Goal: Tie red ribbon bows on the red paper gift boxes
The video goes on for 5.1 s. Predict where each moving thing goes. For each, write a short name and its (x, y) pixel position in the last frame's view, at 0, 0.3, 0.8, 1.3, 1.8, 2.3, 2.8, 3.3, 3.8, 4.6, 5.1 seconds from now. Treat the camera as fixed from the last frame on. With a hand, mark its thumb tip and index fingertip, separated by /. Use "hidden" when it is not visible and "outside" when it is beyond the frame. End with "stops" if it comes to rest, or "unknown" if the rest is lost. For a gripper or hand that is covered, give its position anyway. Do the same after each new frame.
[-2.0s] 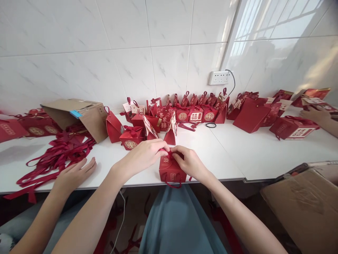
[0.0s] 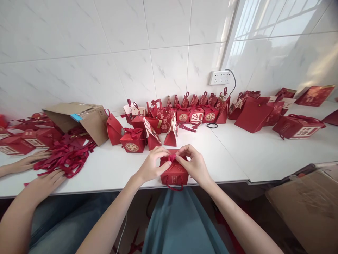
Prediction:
left hand: (170, 161)/(172, 160) (173, 159)/(174, 162) (172, 155)/(175, 161) (171, 154)/(176, 162) (164, 157)/(166, 164) (166, 164)/(165, 168) (164, 161)/(163, 167) (161, 163)/(159, 170) (165, 166)/(177, 165) (162, 166)/(173, 160) (164, 165)/(159, 174)
right hand: (176, 156)/(180, 154) (176, 155)/(178, 155) (178, 160)/(176, 160) (176, 159)/(176, 163) (189, 159)/(183, 163) (181, 159)/(190, 170) (179, 160)/(186, 167) (184, 160)/(189, 167) (180, 145)/(183, 155) (180, 144)/(183, 146) (181, 158)/(191, 168)

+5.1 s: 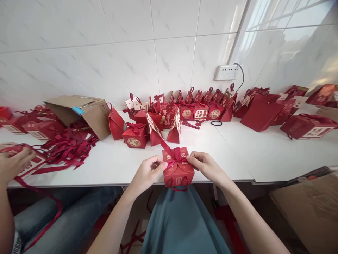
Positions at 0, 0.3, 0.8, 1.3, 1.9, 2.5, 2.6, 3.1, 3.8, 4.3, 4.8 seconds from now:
red gift box with ribbon bow and cord handle: (178, 169) (177, 170) (178, 171) (176, 169) (170, 175) (170, 173) (171, 174) (172, 174) (173, 173) (182, 167) (198, 172)
left hand: (167, 162)/(162, 170) (166, 163)/(161, 169) (165, 164)/(158, 168) (163, 162)/(159, 152) (166, 164)/(168, 153) (155, 160)/(154, 170) (157, 160)/(153, 171) (158, 160)/(155, 171) (160, 158)/(158, 164) (187, 178)/(188, 178) (212, 197)/(216, 200)
right hand: (185, 155)/(195, 165) (187, 155)/(194, 165) (188, 157)/(198, 165) (196, 157)/(193, 154) (192, 154)/(190, 169) (185, 179)/(191, 189) (185, 181)/(192, 193) (192, 193)/(200, 198) (185, 191)/(190, 153) (185, 180)/(201, 150) (201, 185)/(230, 160)

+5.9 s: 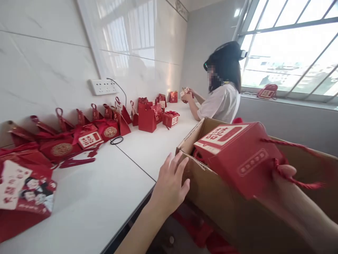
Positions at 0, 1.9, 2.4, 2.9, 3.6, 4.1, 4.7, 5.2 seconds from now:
red bride-and-groom gift box: (24, 198) (24, 198) (24, 198) (24, 198) (66, 199) (46, 227) (49, 223) (44, 238)
left hand: (184, 179)/(188, 161) (201, 172)/(201, 164) (174, 193)/(175, 172) unknown

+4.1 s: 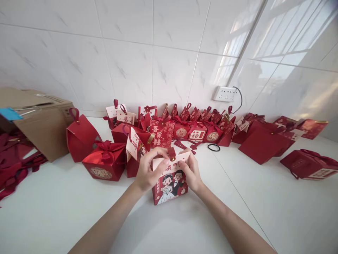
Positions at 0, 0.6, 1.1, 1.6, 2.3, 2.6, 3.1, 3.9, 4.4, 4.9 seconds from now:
red bride-and-groom gift box: (170, 178) (174, 178) (171, 187) (171, 186) (171, 187) (171, 187) (171, 186) (171, 185) (171, 186) (170, 188)
left hand: (167, 159)/(167, 160) (172, 165)/(174, 152) (178, 166)/(168, 152) (174, 162)/(178, 158) (168, 169)/(179, 159) (170, 168)/(180, 159) (172, 165)/(177, 157) (173, 164)/(176, 157) (170, 164)/(172, 163) (170, 166)/(173, 166)
right hand: (180, 159)/(181, 161) (181, 159)/(177, 158) (179, 166)/(183, 166) (183, 167)/(177, 168) (180, 169)/(180, 170) (180, 168)/(178, 171) (180, 167)/(180, 160) (180, 165)/(181, 167) (179, 164)/(179, 167) (179, 164)/(183, 170)

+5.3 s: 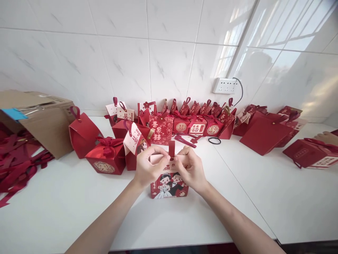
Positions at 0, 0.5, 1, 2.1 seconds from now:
red bride-and-groom gift box: (170, 178) (174, 168) (189, 155) (174, 143)
left hand: (167, 155)/(168, 156) (168, 152)/(160, 137) (182, 173)/(169, 140) (158, 138)/(160, 144)
right hand: (176, 156)/(180, 160) (186, 145)/(184, 146) (211, 140)/(204, 137) (193, 135)/(192, 146)

